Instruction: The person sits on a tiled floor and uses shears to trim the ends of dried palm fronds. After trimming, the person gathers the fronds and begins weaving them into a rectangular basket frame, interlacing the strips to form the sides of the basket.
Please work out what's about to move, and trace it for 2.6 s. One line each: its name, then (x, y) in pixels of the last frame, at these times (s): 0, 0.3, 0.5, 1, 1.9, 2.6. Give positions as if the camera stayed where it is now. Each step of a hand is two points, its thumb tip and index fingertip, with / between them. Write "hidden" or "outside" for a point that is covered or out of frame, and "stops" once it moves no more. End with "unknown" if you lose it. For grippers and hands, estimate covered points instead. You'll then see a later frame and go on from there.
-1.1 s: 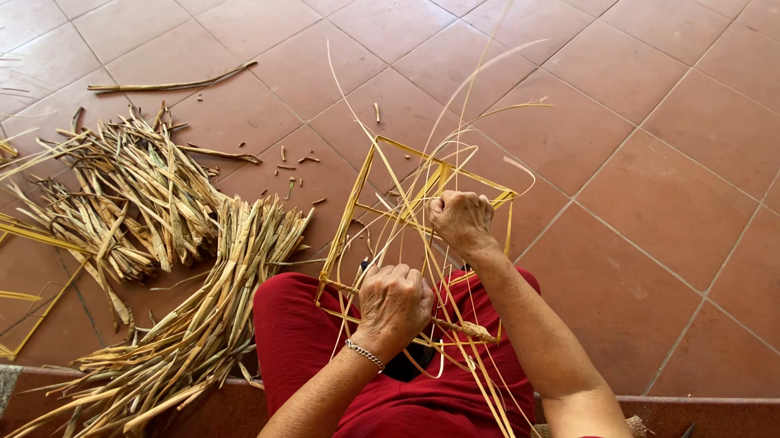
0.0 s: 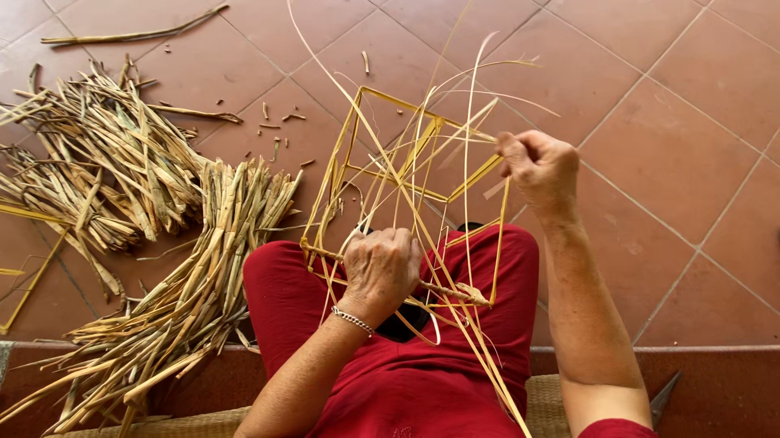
yellow wire basket frame with attached strips: (405, 204) (400, 196) (385, 188) (382, 190) (432, 156) (430, 189)
left hand: (411, 240)/(402, 257) (393, 212)/(381, 232) (353, 187)/(349, 195) (293, 165)/(294, 164) (382, 202)/(386, 191) (356, 155)/(370, 172)
right hand: (501, 141)/(497, 155) (519, 181)/(513, 189) (505, 184)/(499, 180) (500, 175)/(503, 174) (445, 212)/(449, 212) (412, 261)/(411, 252)

